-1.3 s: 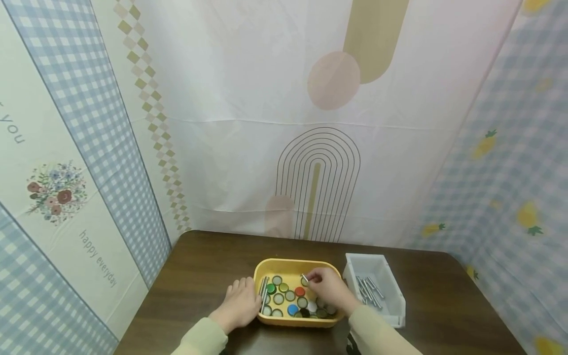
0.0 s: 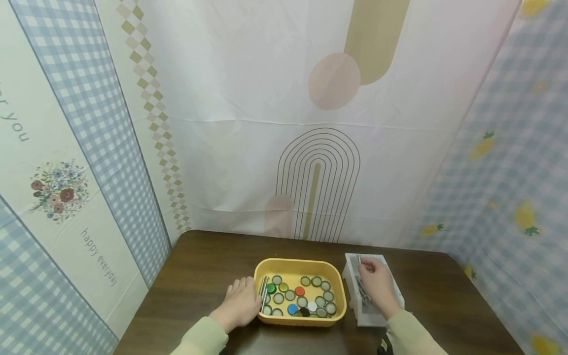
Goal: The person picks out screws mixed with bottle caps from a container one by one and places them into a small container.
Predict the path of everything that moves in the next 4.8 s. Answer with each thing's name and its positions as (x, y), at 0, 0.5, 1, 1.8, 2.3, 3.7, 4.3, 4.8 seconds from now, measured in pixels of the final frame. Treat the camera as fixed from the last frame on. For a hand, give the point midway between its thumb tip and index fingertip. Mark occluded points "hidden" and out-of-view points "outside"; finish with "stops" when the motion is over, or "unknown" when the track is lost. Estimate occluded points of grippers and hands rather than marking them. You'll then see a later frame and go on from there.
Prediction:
silver metal screw: (359, 262) (364, 268) (366, 272) hidden hidden hidden hidden hidden
right hand: (362, 261) (367, 269) (369, 273) (370, 274) (366, 268) (268, 297) (274, 296) (276, 296)

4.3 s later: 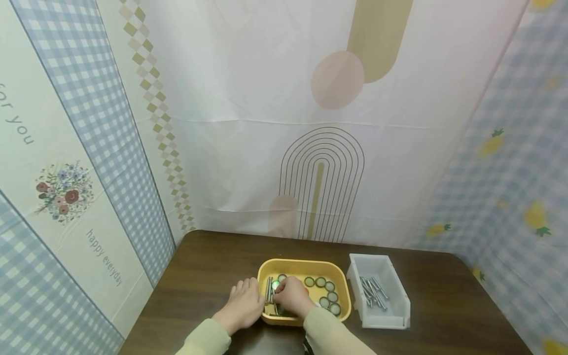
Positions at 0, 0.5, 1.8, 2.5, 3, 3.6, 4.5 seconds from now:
silver metal screw: (275, 304) (277, 304) (307, 280) (348, 269) (370, 266) hidden hidden
right hand: (278, 297) (280, 297) (306, 277) (348, 264) (371, 265) (376, 279) (374, 276)

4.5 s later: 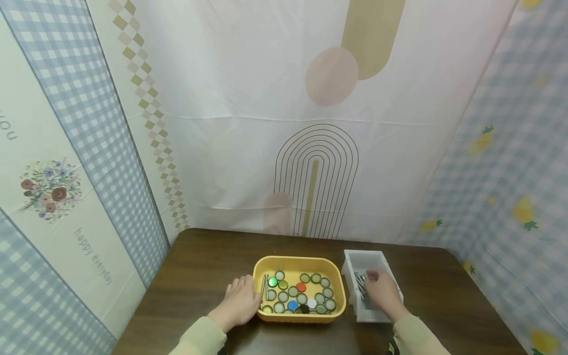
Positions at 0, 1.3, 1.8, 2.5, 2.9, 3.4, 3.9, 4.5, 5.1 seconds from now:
silver metal screw: (267, 286) (267, 286) (265, 288) (272, 285) (273, 285) (273, 285) (272, 284) (272, 284) (279, 275)
right hand: (369, 275) (282, 269) (271, 288) (284, 288) (284, 288) (283, 291) (279, 290) (281, 290) (288, 284)

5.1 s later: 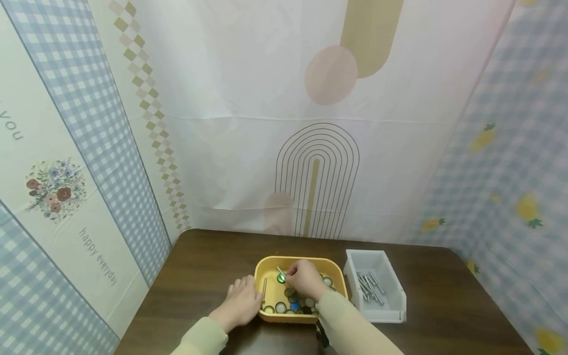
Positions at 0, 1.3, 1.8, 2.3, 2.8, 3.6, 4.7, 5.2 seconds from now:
silver metal screw: (282, 272) (337, 257) (364, 260) (367, 271) hidden hidden hidden hidden
right hand: (292, 281) (339, 262) (366, 265) (372, 278) (374, 280) (363, 260) (281, 274) (275, 282)

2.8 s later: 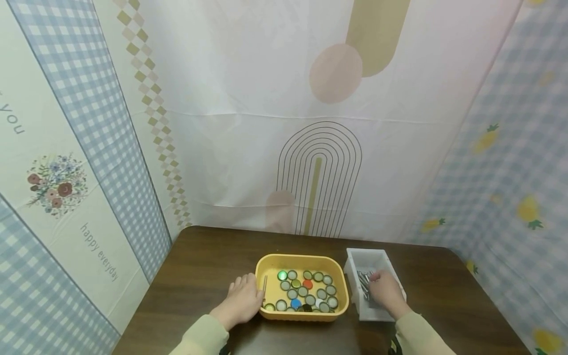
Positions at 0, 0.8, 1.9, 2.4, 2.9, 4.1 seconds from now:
silver metal screw: (264, 287) (264, 287) (264, 287) (268, 284) (270, 290) (281, 286)
right hand: (374, 281) (363, 261) (281, 273) (276, 282) (278, 284) (284, 284)

